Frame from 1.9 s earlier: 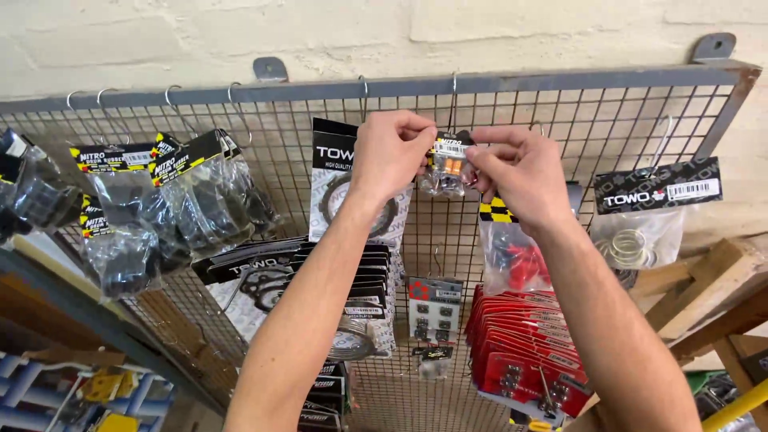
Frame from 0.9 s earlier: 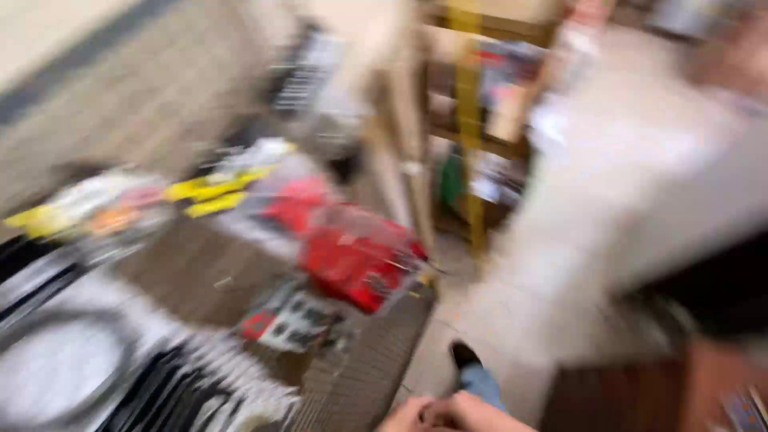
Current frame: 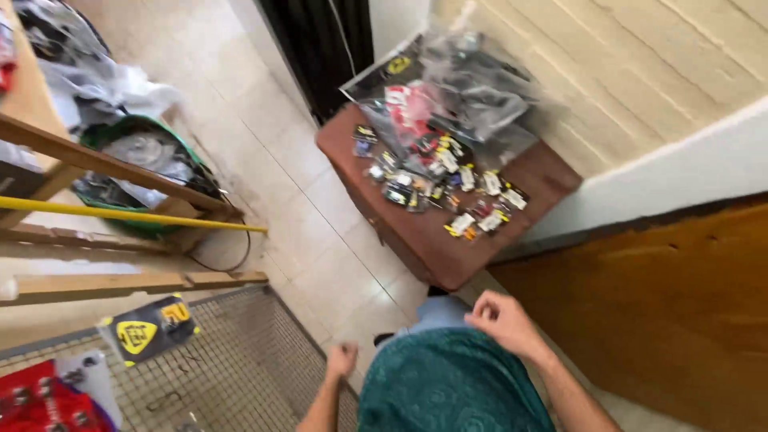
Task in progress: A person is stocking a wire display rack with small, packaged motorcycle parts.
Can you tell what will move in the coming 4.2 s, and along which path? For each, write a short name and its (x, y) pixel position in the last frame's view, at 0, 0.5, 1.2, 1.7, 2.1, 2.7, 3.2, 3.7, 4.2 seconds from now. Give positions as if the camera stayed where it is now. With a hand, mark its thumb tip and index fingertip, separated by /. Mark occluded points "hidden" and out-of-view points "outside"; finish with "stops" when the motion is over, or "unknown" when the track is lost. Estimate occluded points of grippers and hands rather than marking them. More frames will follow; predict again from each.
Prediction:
small Nitro packet of orange caps: (462, 226) (462, 226) (466, 237) (486, 217) (457, 253) (449, 242) (449, 242) hidden hidden
small black packet of copper caps: hidden (450, 196) (450, 196) (450, 196) (450, 196) (448, 197) (454, 216) hidden hidden
left hand: (359, 339)/(356, 354) (465, 237)/(452, 224) (466, 219)/(464, 210) (481, 231)/(479, 224) (455, 264)/(451, 266) (434, 223)/(426, 223) (424, 206)/(424, 201) (419, 245)/(414, 250) (391, 408)/(392, 406)
right hand: (466, 317)/(478, 320) (488, 262)/(485, 245) (481, 243)/(480, 230) (491, 227)/(488, 227) (463, 259)/(468, 266) (447, 217)/(449, 202) (462, 235)/(458, 224) (406, 244)/(402, 242) (385, 394)/(385, 385)

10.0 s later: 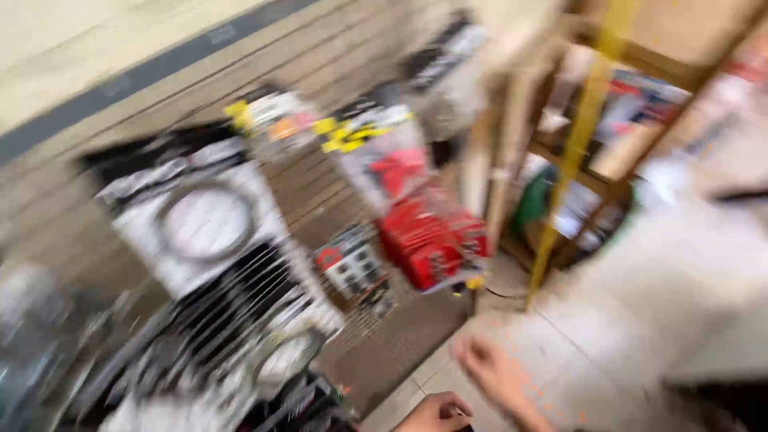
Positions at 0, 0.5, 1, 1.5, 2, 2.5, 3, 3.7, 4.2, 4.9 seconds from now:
small Nitro packet of orange caps: hidden outside outside outside outside outside outside (508, 216) (384, 61) (377, 61)
left hand: (467, 420)/(468, 417) outside outside outside outside outside outside (508, 223)/(477, 195) (404, 75)/(359, 48) (404, 62)/(353, 44)
right hand: (458, 346)/(459, 358) outside outside outside outside outside outside (521, 229)/(542, 186) (406, 64)/(404, 31) (396, 53)/(391, 27)

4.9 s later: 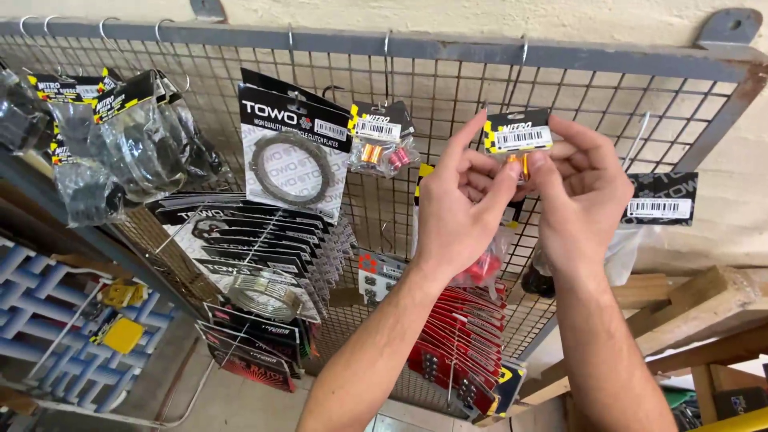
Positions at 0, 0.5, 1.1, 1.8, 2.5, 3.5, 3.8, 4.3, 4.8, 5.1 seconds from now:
left hand: (516, 169)/(488, 114) (494, 133)/(491, 122) (516, 280)/(509, 265) outside outside outside outside outside outside outside
right hand: (534, 152)/(552, 124) (527, 132)/(537, 125) (553, 161)/(566, 160) outside outside outside outside outside outside outside

